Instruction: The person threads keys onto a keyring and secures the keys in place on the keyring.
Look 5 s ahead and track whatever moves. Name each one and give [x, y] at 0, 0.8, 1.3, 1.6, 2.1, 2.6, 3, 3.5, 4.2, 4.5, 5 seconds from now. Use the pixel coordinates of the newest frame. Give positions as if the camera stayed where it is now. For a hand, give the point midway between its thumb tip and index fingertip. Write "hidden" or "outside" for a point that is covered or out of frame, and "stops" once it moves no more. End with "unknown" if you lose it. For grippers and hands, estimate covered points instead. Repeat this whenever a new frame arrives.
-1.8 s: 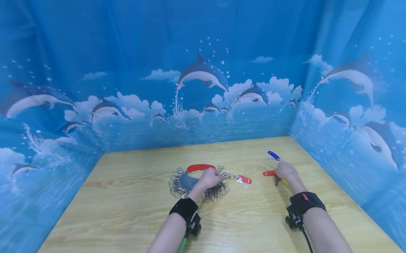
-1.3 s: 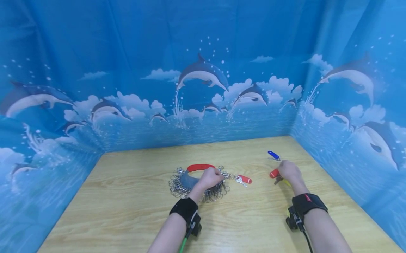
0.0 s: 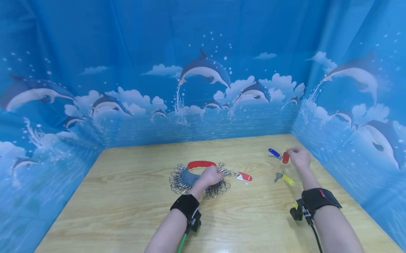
key with red tag: [285, 158] [279, 159] [269, 160] [265, 160] [262, 160] [262, 161] [258, 163] [256, 163] [239, 174] [236, 176] [234, 178]
right hand: [289, 150] [282, 150] [270, 150] [266, 150] [260, 149] [257, 150] [254, 153] [251, 154] [232, 166] [229, 169] [227, 171]

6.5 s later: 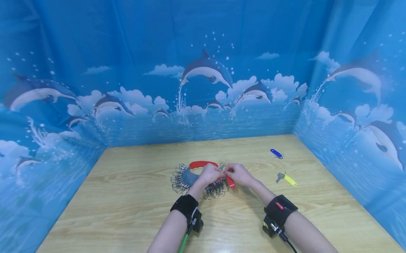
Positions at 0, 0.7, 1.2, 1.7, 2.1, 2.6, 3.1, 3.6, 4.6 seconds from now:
key with red tag: [230, 181] [231, 181] [231, 179] [232, 180] [233, 180] [234, 181] [233, 180] [233, 179] [234, 174]
right hand: [224, 174] [225, 173] [226, 171] [226, 173] [226, 173] [227, 173] [227, 173] [227, 172] [227, 166]

